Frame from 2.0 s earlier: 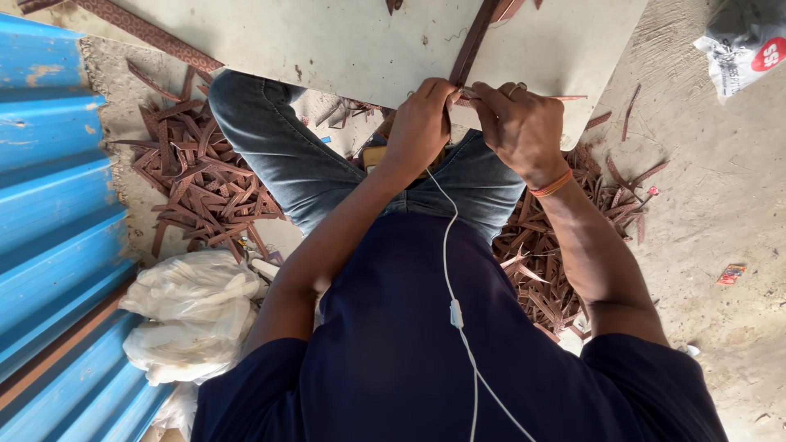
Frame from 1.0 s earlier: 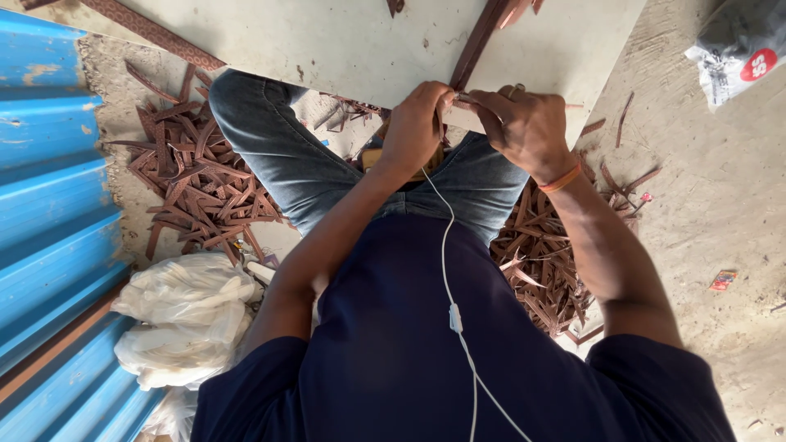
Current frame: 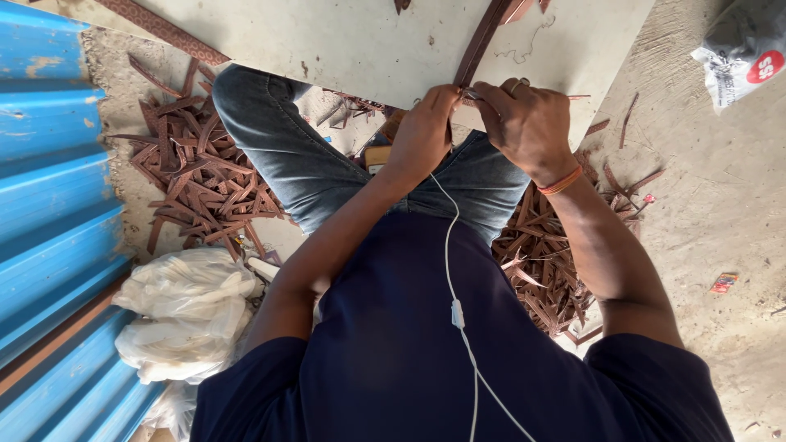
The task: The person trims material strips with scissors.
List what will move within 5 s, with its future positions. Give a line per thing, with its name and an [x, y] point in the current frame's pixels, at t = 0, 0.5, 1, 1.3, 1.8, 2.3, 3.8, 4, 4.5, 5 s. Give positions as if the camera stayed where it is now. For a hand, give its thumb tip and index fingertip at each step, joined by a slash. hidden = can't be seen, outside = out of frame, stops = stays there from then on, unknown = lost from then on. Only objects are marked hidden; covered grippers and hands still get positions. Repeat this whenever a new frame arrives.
left hand: [452, 111]/[453, 97] [441, 93]/[448, 87] [441, 94]/[447, 88] [437, 91]/[444, 90] [440, 95]/[445, 87] [441, 95]/[445, 88] [432, 94]/[435, 90] [432, 94]/[434, 90] [428, 92]/[432, 91] [426, 90]/[430, 93]

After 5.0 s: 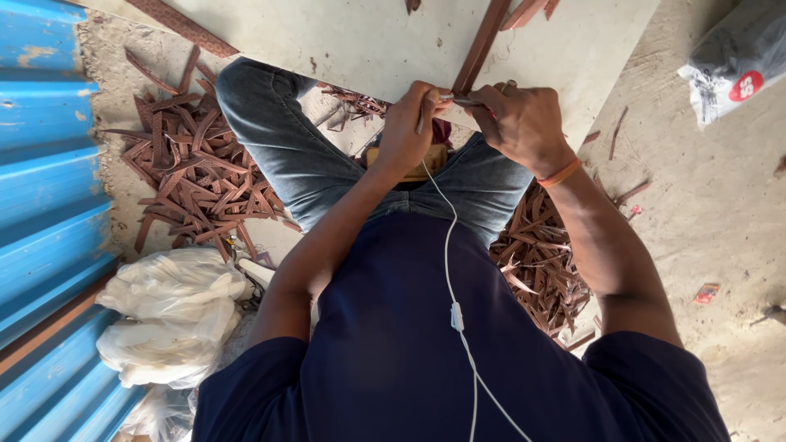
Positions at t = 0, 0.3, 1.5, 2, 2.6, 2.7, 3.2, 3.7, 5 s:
red-handled thread snips: [467, 101] [467, 100] [453, 136] [612, 112] outside [605, 105] [492, 111] [493, 89] [531, 87]
brown V-shaped leather strap: [473, 64] [470, 65] [430, 81] hidden hidden hidden hidden hidden hidden
brown V-shaped leather strap: hidden hidden hidden hidden outside [617, 83] [453, 61] [458, 58] [458, 70]
left hand: [433, 93]/[437, 97] [434, 92]/[434, 96] [329, 122]/[333, 115] [387, 143]/[389, 138] [412, 148]/[415, 142] [413, 142]/[417, 136] [446, 101]/[444, 87] [464, 103]/[461, 81] [459, 107]/[449, 92]
right hand: [468, 105]/[476, 104] [466, 102]/[471, 101] [423, 154]/[429, 123] outside [769, 24]/[738, 42] [608, 77]/[597, 81] [476, 108]/[492, 92] [479, 87]/[488, 89] [508, 86]/[516, 83]

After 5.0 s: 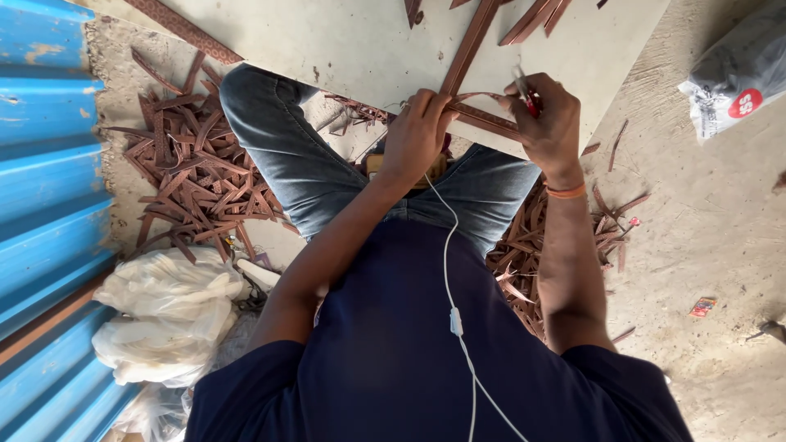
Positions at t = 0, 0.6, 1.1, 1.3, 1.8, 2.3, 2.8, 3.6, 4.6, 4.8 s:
red-handled thread snips: [527, 95] [495, 116] [479, 123] [480, 124] [479, 121] [479, 119] [479, 116] [477, 115] [470, 110] [471, 109]
left hand: [456, 113]/[447, 98] [447, 115]/[450, 98] [447, 100]/[444, 97] [448, 101]/[443, 94] [446, 100]/[439, 96] [445, 102]/[442, 99] [445, 109]/[442, 98] [433, 111]/[436, 94] [435, 112]/[437, 96] [435, 105]/[436, 94]
right hand: [505, 93]/[513, 91] [466, 114]/[471, 104] [471, 117]/[475, 103] [476, 119]/[475, 103] [473, 113]/[472, 105] [472, 114]/[475, 100] [472, 110]/[473, 103] [471, 111]/[474, 103] [467, 108]/[468, 102] [464, 110]/[467, 102]

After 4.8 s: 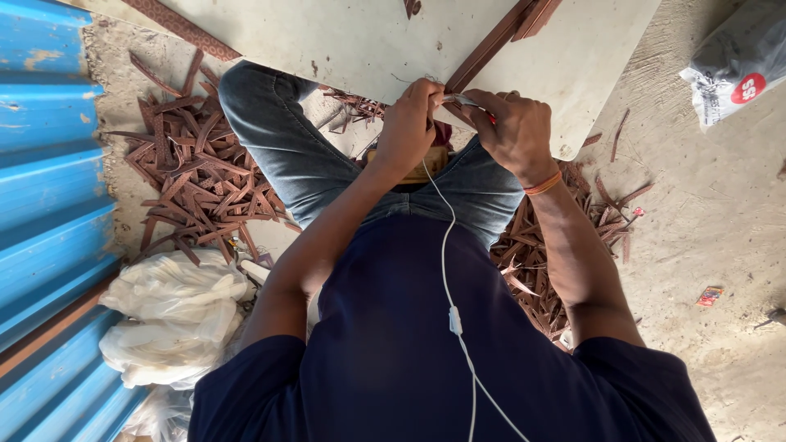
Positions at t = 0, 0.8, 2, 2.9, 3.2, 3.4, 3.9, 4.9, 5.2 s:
red-handled thread snips: [472, 104] [480, 113] [483, 119] [476, 106] [480, 102] [483, 111] [464, 103] stops
left hand: [435, 101]/[435, 90] [441, 94]/[436, 89] [447, 90]/[439, 95] [447, 88]/[440, 94] [438, 91]/[436, 91] [438, 93]/[436, 90] [435, 97]/[430, 92] [427, 103]/[427, 96] [425, 105]/[426, 100]
right hand: [465, 105]/[468, 97] [474, 109]/[480, 96] [466, 116]/[477, 95] [471, 101]/[474, 93] [471, 97]/[475, 94] [468, 103]/[476, 93] [457, 101]/[461, 94] [453, 102]/[458, 93] [449, 102]/[455, 96]

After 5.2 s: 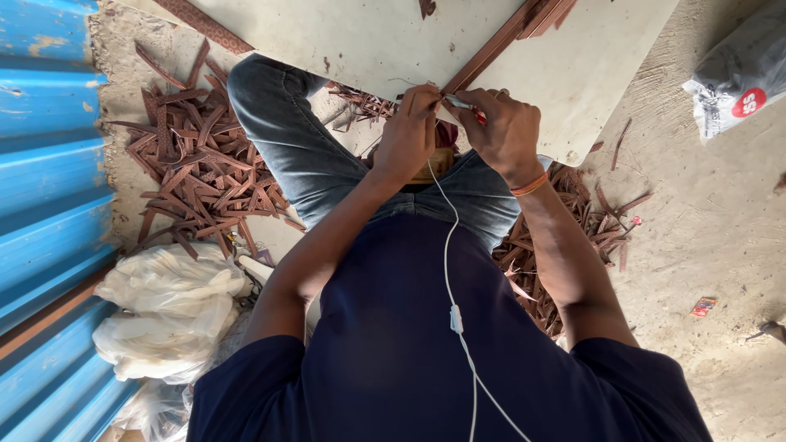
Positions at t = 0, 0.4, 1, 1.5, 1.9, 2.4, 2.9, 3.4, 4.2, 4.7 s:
red-handled thread snips: [465, 107] [461, 112] [460, 116] [458, 163] [378, 181] [429, 157] [488, 128] [558, 93] [540, 94] [531, 82]
brown V-shaped leather strap: [467, 74] [461, 73] [466, 74] [433, 108] [354, 92] hidden hidden hidden hidden hidden
brown V-shaped leather strap: hidden hidden hidden hidden hidden hidden hidden [445, 127] [463, 66] [461, 64]
left hand: [432, 106]/[432, 101] [425, 92]/[424, 89] [421, 94]/[424, 92] [273, 104]/[291, 96] [357, 123]/[360, 120] [378, 150]/[382, 148] [384, 151]/[386, 144] [466, 165]/[472, 145] [465, 86]/[491, 97] [451, 89]/[435, 72]
right hand: [455, 103]/[461, 98] [453, 108]/[463, 98] [452, 118]/[468, 101] [447, 168]/[453, 152] [374, 184]/[362, 154] unknown

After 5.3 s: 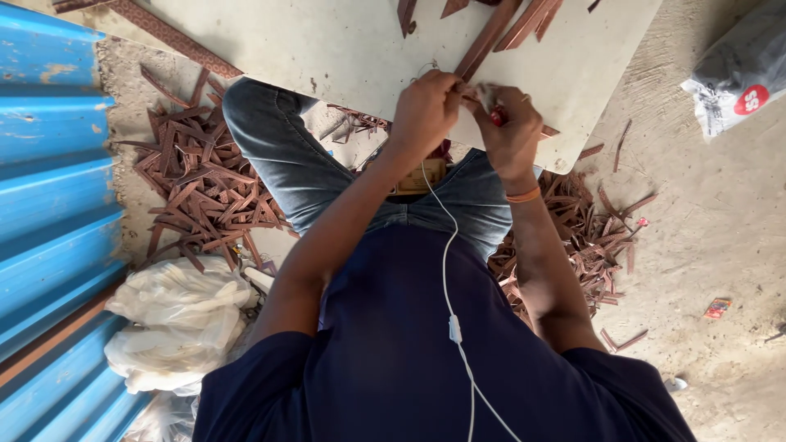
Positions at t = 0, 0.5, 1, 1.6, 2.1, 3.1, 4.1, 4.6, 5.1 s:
red-handled thread snips: [491, 107] [486, 104] [471, 93] [480, 101] [471, 89] [472, 87] [460, 93] stops
left hand: [456, 87]/[457, 84] [455, 79]/[455, 87] [449, 79]/[456, 83] [453, 90]/[451, 84] [457, 105]/[457, 91] [456, 108]/[467, 94] [437, 79]/[442, 86] stops
right hand: [474, 98]/[485, 85] [482, 100]/[487, 87] [476, 94]/[479, 90] [478, 96]/[482, 87] [474, 90]/[478, 87] [470, 89]/[474, 88] [473, 97]/[476, 94] [467, 98]/[473, 95] [466, 91]/[468, 88]

